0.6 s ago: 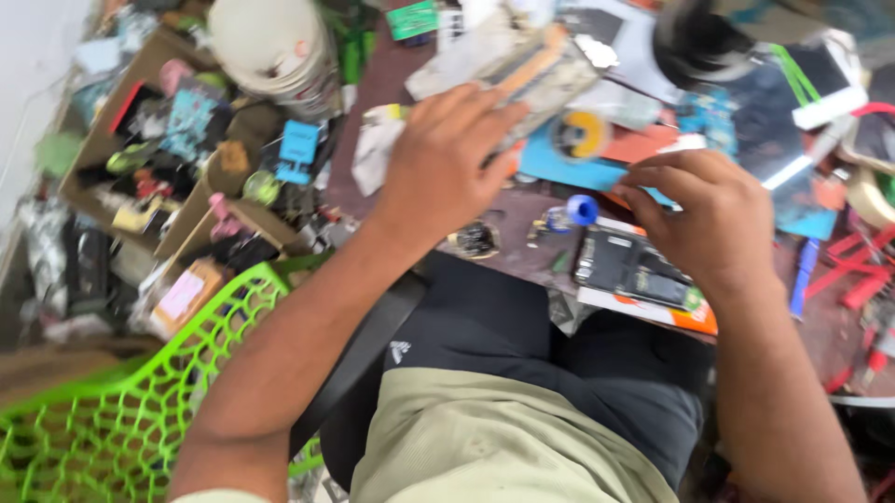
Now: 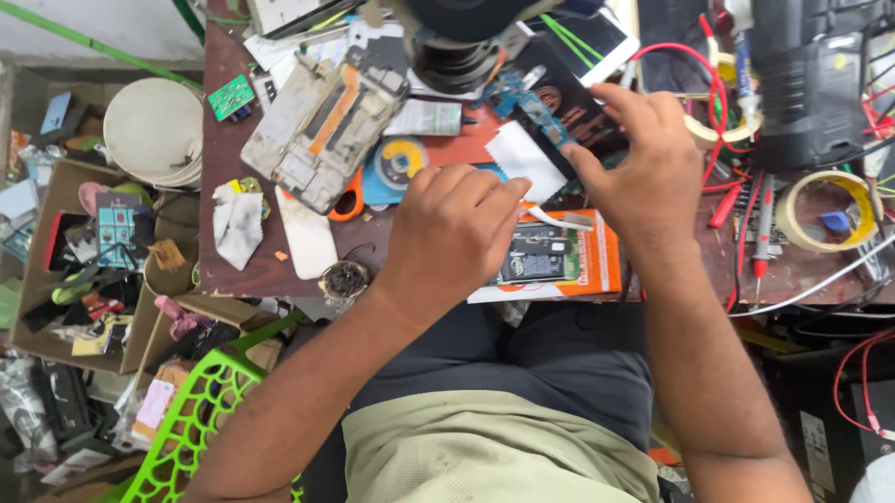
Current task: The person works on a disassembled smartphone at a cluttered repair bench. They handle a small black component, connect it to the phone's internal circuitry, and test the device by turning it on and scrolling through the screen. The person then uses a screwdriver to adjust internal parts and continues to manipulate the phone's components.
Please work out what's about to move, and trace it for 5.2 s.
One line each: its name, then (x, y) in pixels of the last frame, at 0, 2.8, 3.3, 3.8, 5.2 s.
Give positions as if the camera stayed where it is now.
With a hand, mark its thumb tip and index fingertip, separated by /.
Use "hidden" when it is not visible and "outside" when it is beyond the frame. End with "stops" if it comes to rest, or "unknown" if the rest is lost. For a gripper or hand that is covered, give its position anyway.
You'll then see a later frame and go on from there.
phone display panel with blue flex board: (566, 106) (545, 121) (563, 110) hidden hidden
grey and red multimeter probe: hidden hidden hidden (660, 69) (644, 135)
left hand: (519, 213)/(524, 181) (519, 125)/(528, 103) (528, 107)/(526, 119) (567, 56)/(574, 73) (511, 173)/(511, 177)

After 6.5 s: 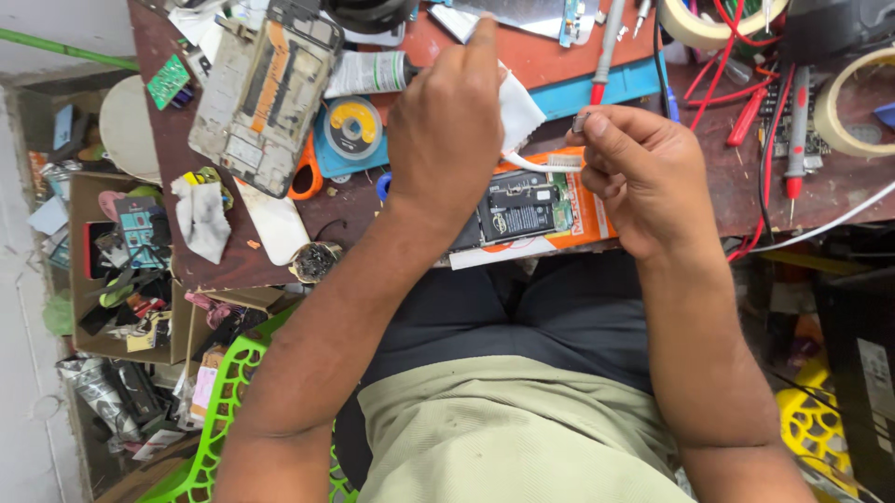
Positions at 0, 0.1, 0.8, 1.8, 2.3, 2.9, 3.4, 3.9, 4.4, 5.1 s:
small silver and black speaker component: (580, 120) (574, 113) (505, 80) (483, 53) (489, 102) (514, 186) (527, 201) (651, 153) (619, 167) (573, 216)
black plastic speaker housing: (520, 197) (520, 197) (520, 197) (520, 197) (520, 197) (520, 197) (520, 197) (520, 197) (553, 193) (535, 227)
left hand: (496, 68)/(485, 22) (546, 87)/(542, 67) (484, 77)/(500, 84) (469, 59)/(483, 61) (476, 105)/(482, 105) (508, 197)/(504, 179) (520, 212)/(516, 200) (488, 126)/(495, 94) (545, 205)/(552, 180) (509, 219)/(526, 204)
right hand: (594, 117)/(582, 122) (593, 114)/(580, 115) (529, 66)/(527, 40) (495, 83)/(497, 74) (533, 62)/(522, 45) (564, 80)/(574, 61) (543, 217)/(541, 196) (657, 161)/(660, 150) (625, 178)/(631, 153) (579, 224)/(587, 197)

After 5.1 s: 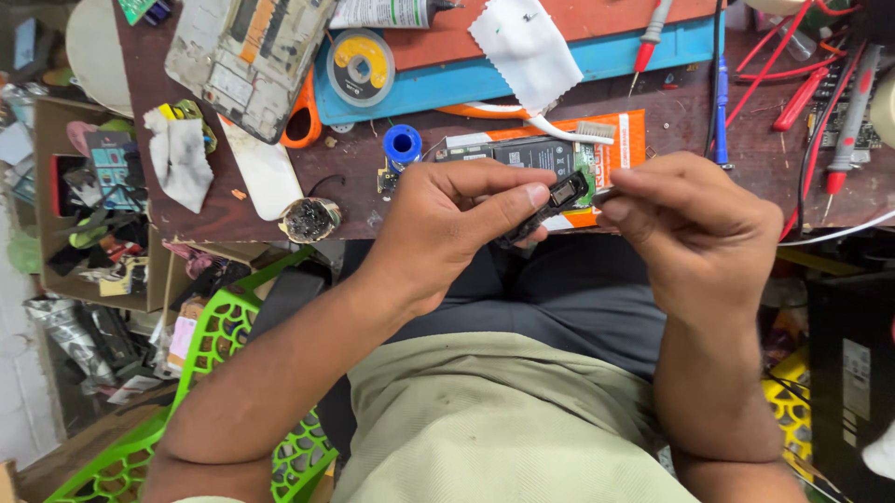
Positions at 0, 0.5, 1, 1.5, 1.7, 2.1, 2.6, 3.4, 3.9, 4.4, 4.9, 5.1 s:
small silver and black speaker component: (604, 197) (565, 213) (566, 221) (580, 209) (579, 201) (566, 190) (566, 211) (582, 194) (695, 133) (605, 225) (558, 238) (546, 222)
black plastic speaker housing: (551, 204) (537, 226) (543, 230) (570, 213) (570, 206) (559, 196) (562, 216) (564, 234) (537, 187) (523, 220) (546, 241) (537, 225)
left hand: (533, 195)/(552, 178) (530, 207)/(550, 201) (529, 207)/(549, 201) (546, 228)/(556, 207) (548, 227)/(555, 206) (546, 225)/(546, 203) (553, 237)/(554, 224) (561, 243)/(566, 233) (524, 196)/(527, 185) (579, 247)/(568, 219) (556, 257)/(536, 248) (548, 251)/(530, 240)
right hand: (608, 207)/(623, 176) (562, 221)/(586, 195) (575, 242)/(613, 183) (590, 211)/(624, 176) (575, 214)/(605, 181) (561, 210)/(588, 179) (563, 219)/(588, 195) (602, 178)/(595, 180) (716, 125)/(693, 130) (629, 221)/(607, 217) (570, 264)/(580, 240) (556, 258)/(567, 237)

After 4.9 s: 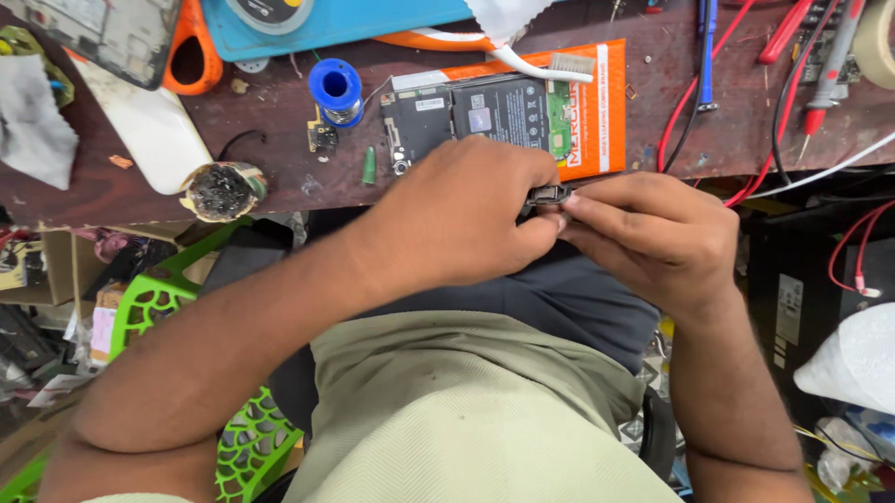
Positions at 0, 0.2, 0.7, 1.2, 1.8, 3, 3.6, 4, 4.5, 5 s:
small silver and black speaker component: (550, 194) (535, 176) (544, 128) (548, 118) hidden hidden hidden hidden hidden (571, 125)
black plastic speaker housing: (537, 198) (526, 180) (533, 135) (545, 126) (557, 118) (565, 119) (557, 121) (550, 123) (537, 127) (562, 129)
left hand: (549, 217)/(524, 207) (540, 211)/(515, 199) (505, 124)/(500, 117) (510, 117)/(502, 103) (526, 118)/(501, 108) (524, 114)/(503, 105) (519, 114)/(501, 107) (513, 113)/(501, 110) (512, 131)/(502, 110) (518, 160)/(555, 48)
right hand: (562, 223)/(576, 196) (547, 218)/(562, 193) (566, 151)/(578, 112) (573, 134)/(575, 107) (581, 136)/(585, 117) (586, 143)/(584, 118) (590, 150)/(567, 126) (583, 151)/(566, 143) (564, 143)/(562, 119) (589, 145)/(620, 90)

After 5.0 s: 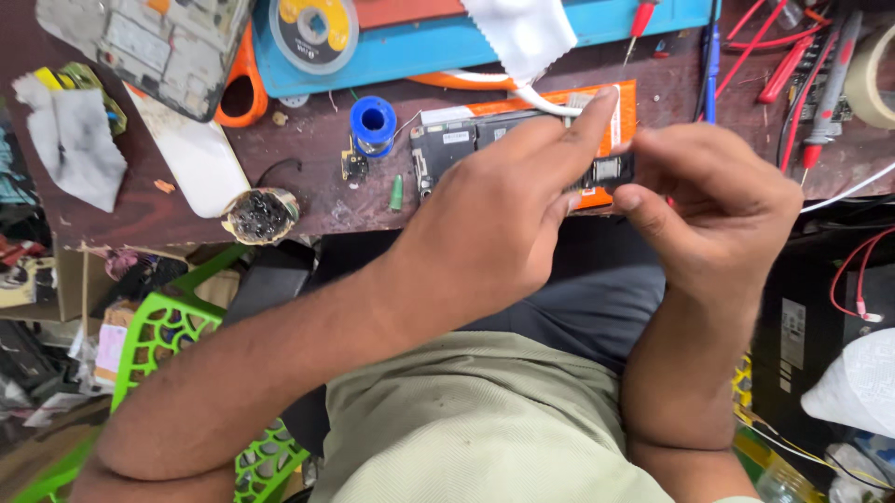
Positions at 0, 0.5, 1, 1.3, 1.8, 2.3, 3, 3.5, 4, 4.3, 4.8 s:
small silver and black speaker component: (607, 169) (624, 204) (644, 245) (657, 273) (663, 282) hidden hidden hidden hidden hidden hidden
black plastic speaker housing: (598, 172) (652, 244) (648, 261) (645, 272) (666, 284) (593, 228) (578, 193) (595, 215) (584, 216) (583, 210) (584, 203)
left hand: (557, 200)/(599, 103) (608, 285)/(674, 179) (570, 313)/(665, 251) (612, 313)/(651, 281) (622, 304)/(655, 278) (623, 235)/(631, 224) (598, 198)/(607, 192) (594, 224)/(580, 209) (582, 215)/(575, 216) (585, 213)/(573, 213) (588, 216)/(583, 208)
right hand: (622, 186)/(651, 137) (660, 263)/(664, 208) (632, 269)/(623, 247) (646, 261)/(677, 255) (651, 271)/(680, 259) (644, 232)/(638, 218) (620, 191)/(618, 174) (597, 212)/(611, 199) (597, 209)/(611, 200) (595, 202)/(605, 193) (601, 198)/(608, 191)

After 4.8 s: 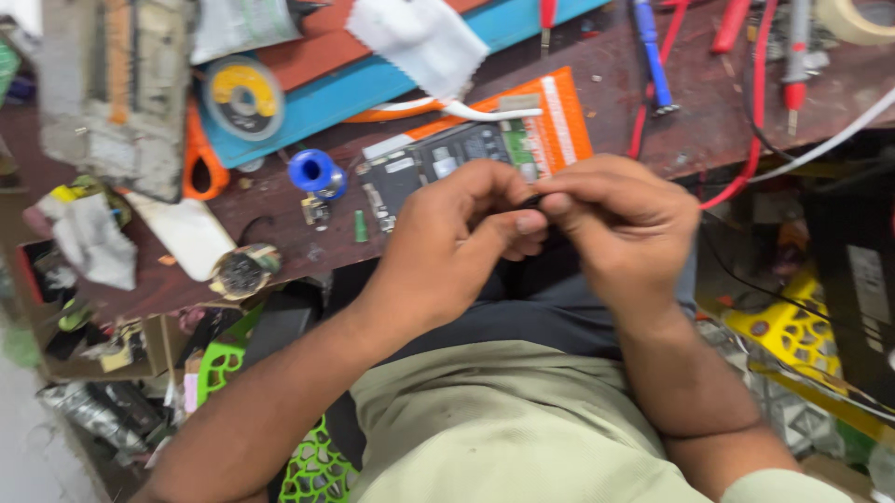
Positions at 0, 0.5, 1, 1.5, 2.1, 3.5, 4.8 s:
small silver and black speaker component: hidden hidden hidden hidden (586, 266) (584, 260) (580, 212)
black plastic speaker housing: (530, 203) (529, 190) (507, 185) (515, 197) (562, 222) (517, 238) (543, 204)
left hand: (534, 216)/(530, 208) (530, 213)/(532, 194) (512, 202)/(508, 191) (498, 206)/(505, 182) (550, 242)/(542, 202) (559, 264)/(543, 187) (541, 233)/(560, 143)
right hand: (549, 194)/(553, 186) (552, 190)/(558, 177) (529, 193)/(530, 174) (519, 202)/(544, 188) (550, 248)/(598, 264) (581, 255)/(636, 266) (583, 204)/(602, 200)

